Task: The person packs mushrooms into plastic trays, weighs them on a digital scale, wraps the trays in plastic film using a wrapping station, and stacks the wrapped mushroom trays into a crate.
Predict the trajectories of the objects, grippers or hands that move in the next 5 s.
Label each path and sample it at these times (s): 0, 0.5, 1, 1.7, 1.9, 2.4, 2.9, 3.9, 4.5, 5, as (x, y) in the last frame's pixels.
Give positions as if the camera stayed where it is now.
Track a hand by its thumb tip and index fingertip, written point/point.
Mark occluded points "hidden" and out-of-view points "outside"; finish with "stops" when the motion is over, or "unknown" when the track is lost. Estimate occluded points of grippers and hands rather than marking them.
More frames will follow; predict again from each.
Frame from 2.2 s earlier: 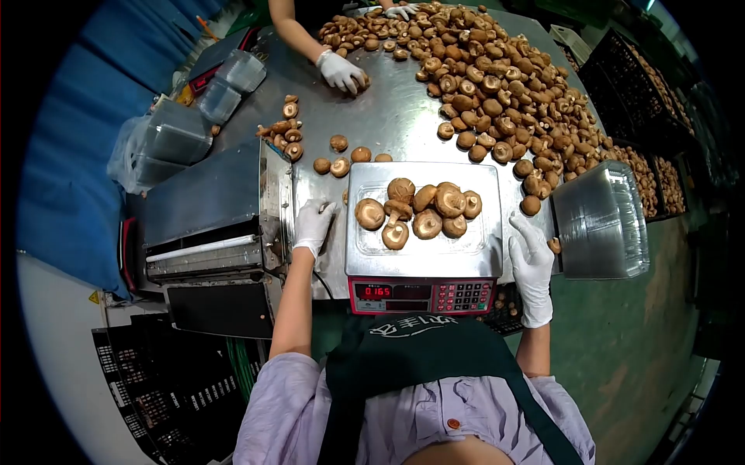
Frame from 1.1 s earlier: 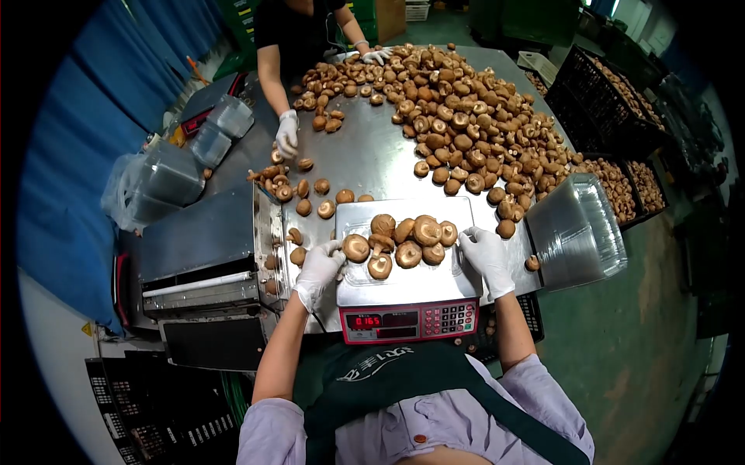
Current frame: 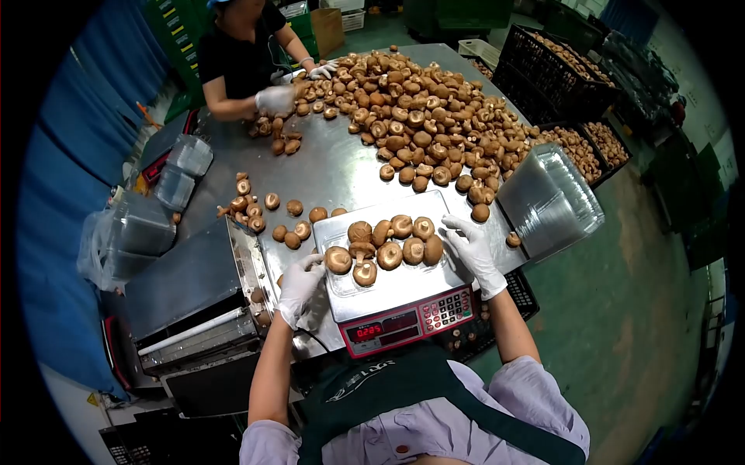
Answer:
clear plastic tray of mushrooms: (384, 249) (384, 249) (339, 253) (177, 286) (177, 288) (177, 288) (177, 288) (172, 291) (219, 390) (230, 405)
sheet of clear plastic film: hidden hidden hidden hidden hidden (185, 344) (93, 313) (167, 290) (214, 388) (222, 397)
left hand: (322, 267)/(324, 260) (315, 264)/(315, 255) (283, 280)/(279, 257) (153, 306)/(153, 290) (145, 325)/(144, 310) (153, 351)/(155, 349) (71, 322)/(75, 316) (144, 303)/(151, 314) (185, 392)/(192, 400) (216, 426)/(216, 410)
right hand: (448, 234)/(445, 221) (455, 223)/(456, 217) (404, 232)/(409, 244) (201, 271)/(214, 278) (209, 293)/(215, 285) (216, 332)/(213, 322) (116, 275)/(118, 273) (192, 274)/(208, 279) (246, 381)/(257, 381) (240, 393)/(241, 398)

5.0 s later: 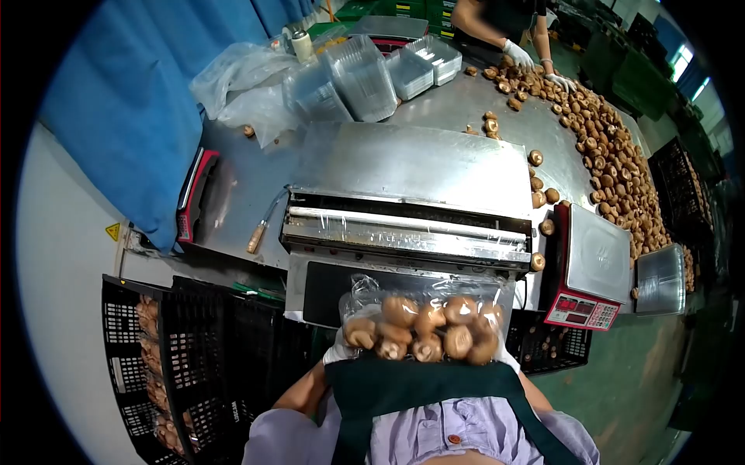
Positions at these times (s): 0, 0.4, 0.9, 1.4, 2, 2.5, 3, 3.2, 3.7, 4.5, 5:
clear plastic tray of mushrooms: (424, 329) (443, 362) (435, 347) (218, 369) (198, 429) hidden hidden hidden hidden hidden hidden
second clear plastic tray: hidden hidden hidden hidden hidden hidden hidden hidden hidden (691, 247) (591, 262)
sheet of clear plastic film: (424, 316) (445, 348) (432, 345) (213, 375) (198, 429) hidden hidden hidden hidden hidden hidden
left hand: (383, 350)/(390, 329) (406, 383)/(433, 354) (395, 339)/(401, 327) (174, 383)/(182, 378) (182, 433)/(188, 446) (153, 366)/(152, 357) (468, 262)/(472, 249) (566, 276)/(567, 270) (537, 277)/(526, 235) (535, 213)/(514, 194) (545, 235)/(521, 197)
right hand: (467, 319)/(453, 324) (530, 294)/(499, 313) (438, 319)/(419, 329) (383, 324)/(381, 332) (354, 337)/(358, 350) (398, 316)/(391, 323) (673, 256)/(676, 251) (676, 286)/(677, 287) (674, 291)/(673, 293) (689, 278)/(691, 276) (622, 240)/(627, 214)

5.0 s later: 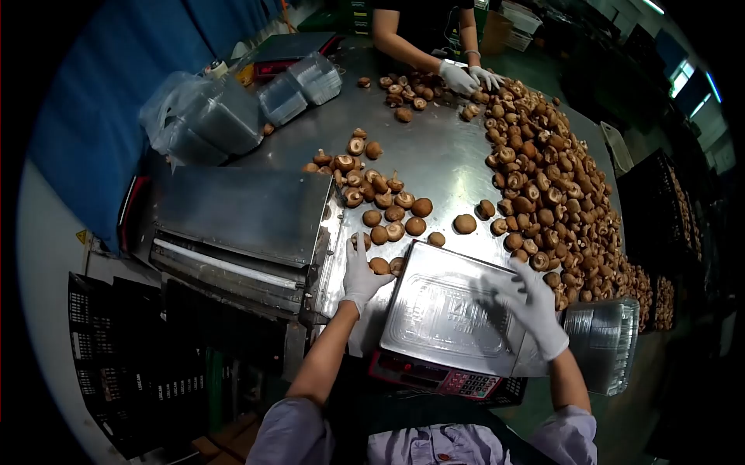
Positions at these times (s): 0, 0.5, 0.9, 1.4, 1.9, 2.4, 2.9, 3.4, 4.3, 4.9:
handful of brown mushrooms: (389, 223) (389, 223) (385, 209) (375, 207) (374, 210) (386, 203) (473, 295) (468, 309) (472, 317) (459, 311)
left hand: (393, 276)/(357, 231) (393, 253)/(354, 215) (394, 235)/(352, 204) (387, 224)/(347, 199) (384, 226)/(349, 200) (395, 222)/(360, 183) (466, 318)/(461, 268) (458, 336)/(449, 284) (458, 320)/(472, 295) (449, 316)/(461, 308)
right hand: (493, 299)/(509, 261) (442, 233)/(443, 185) (400, 214)/(384, 167) (374, 200)/(371, 161) (372, 213)/(364, 183) (388, 217)/(376, 175) (473, 327)/(483, 268) (490, 343)/(508, 303) (503, 347)/(522, 316) (470, 315)/(471, 309)

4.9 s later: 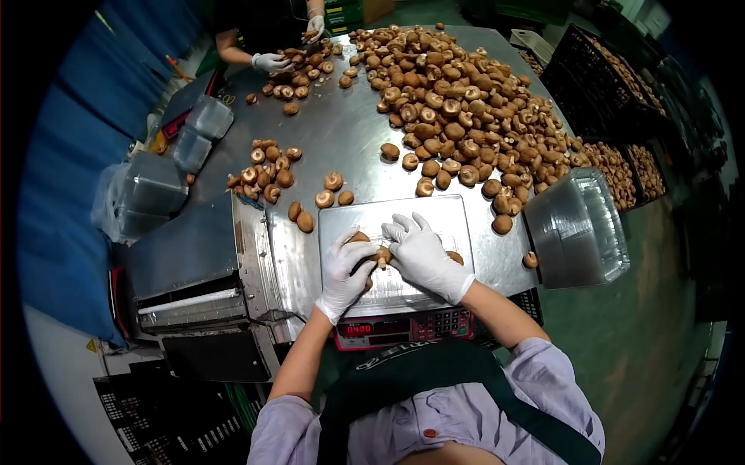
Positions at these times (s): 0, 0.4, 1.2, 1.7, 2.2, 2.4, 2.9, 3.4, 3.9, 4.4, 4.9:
handful of brown mushrooms: (396, 257) (411, 261) (411, 263) (415, 264) (412, 264) (411, 265) (410, 266) (394, 250) (395, 266) (396, 264) (401, 268)
round brown mushroom: (502, 224) (502, 224) (501, 224) (482, 271) hidden hidden hidden hidden hidden hidden hidden
round brown mushroom: hidden hidden hidden (510, 222) (510, 222) (506, 204) (500, 208) (422, 262) hidden hidden hidden
left hand: (371, 264)/(374, 251) (393, 269)/(392, 248) (410, 260)/(408, 246) (452, 280)/(462, 253) (425, 283)/(420, 239) (424, 282)/(418, 242) (423, 274)/(415, 235) (402, 259)/(384, 214) (385, 290)/(371, 246) (398, 277)/(389, 240) (313, 229)/(295, 198)
right hand: (394, 255)/(394, 249) (517, 249)/(525, 237) (494, 230)/(506, 212) (478, 286)/(485, 253) (504, 243)/(524, 219) (489, 215)/(517, 195) (488, 222)/(497, 205) (402, 273)/(407, 230) (424, 272)/(430, 233) (425, 293)/(431, 251) (514, 303)/(521, 283)

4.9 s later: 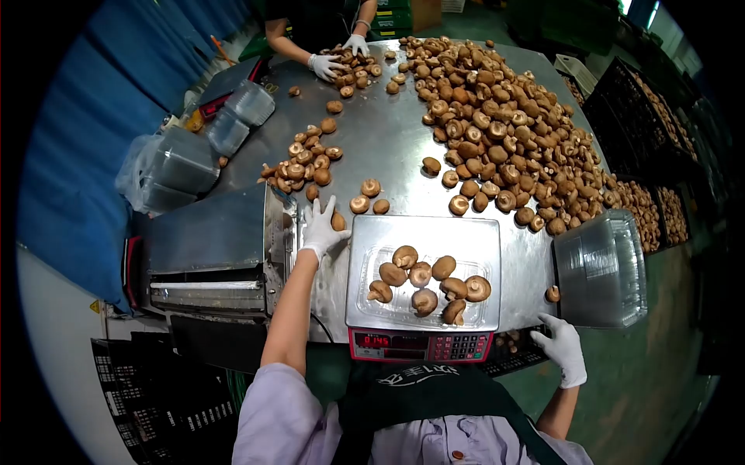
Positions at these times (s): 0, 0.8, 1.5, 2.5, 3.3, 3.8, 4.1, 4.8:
second clear plastic tray: (426, 285) (426, 285) (426, 285) (399, 269) (196, 242) (179, 250) stops
second sheet of clear plastic film: hidden hidden hidden hidden hidden (191, 296) (168, 313) (193, 239)
handful of brown mushrooms: (426, 285) (426, 285) (426, 285) (399, 269) (196, 242) (179, 250) stops
oval brown mushroom: (336, 220) (368, 250) (410, 290) (382, 274) (186, 242) (173, 250) stops
left hand: (344, 233)/(330, 198) (394, 297)/(417, 276) (320, 254)/(316, 238) (329, 273)/(327, 248) (166, 247)/(169, 234) (166, 294)/(170, 290) (142, 311)/(146, 312) (166, 233)/(175, 232)
right hand: (533, 335)/(542, 316) (510, 317)/(518, 298) (502, 310)/(509, 293) (467, 285)/(469, 276) (230, 243)/(239, 238) (229, 299)/(222, 291) (215, 328)/(218, 328) (216, 222)/(225, 225)

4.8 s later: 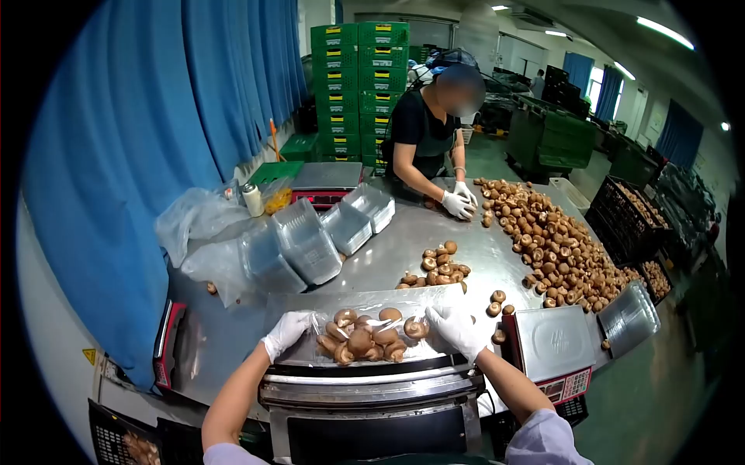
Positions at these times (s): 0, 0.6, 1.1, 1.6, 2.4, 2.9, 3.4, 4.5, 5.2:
second clear plastic tray: (370, 337) (374, 346) (381, 443) (399, 456) outside outside (114, 456) hidden hidden
second sheet of clear plastic film: (370, 329) (374, 338) (380, 435) (398, 448) outside outside (114, 456) hidden hidden
handful of brown mushrooms: (370, 337) (372, 346) (381, 443) (399, 456) outside outside (114, 456) hidden hidden
oval brown mushroom: (360, 341) (362, 348) (371, 448) outside outside outside outside hidden hidden
left hand: (314, 317)/(320, 319) (313, 336)/(315, 348) (326, 440)/(325, 450) (366, 463)/(364, 460) (359, 449)/(370, 448) outside unknown
right hand: (426, 311)/(423, 316) (436, 330)/(438, 337) (441, 429)/(446, 428) (445, 446)/(429, 448) outside outside (342, 456)/(341, 464) (460, 403)/(450, 404) (642, 316)/(643, 319)

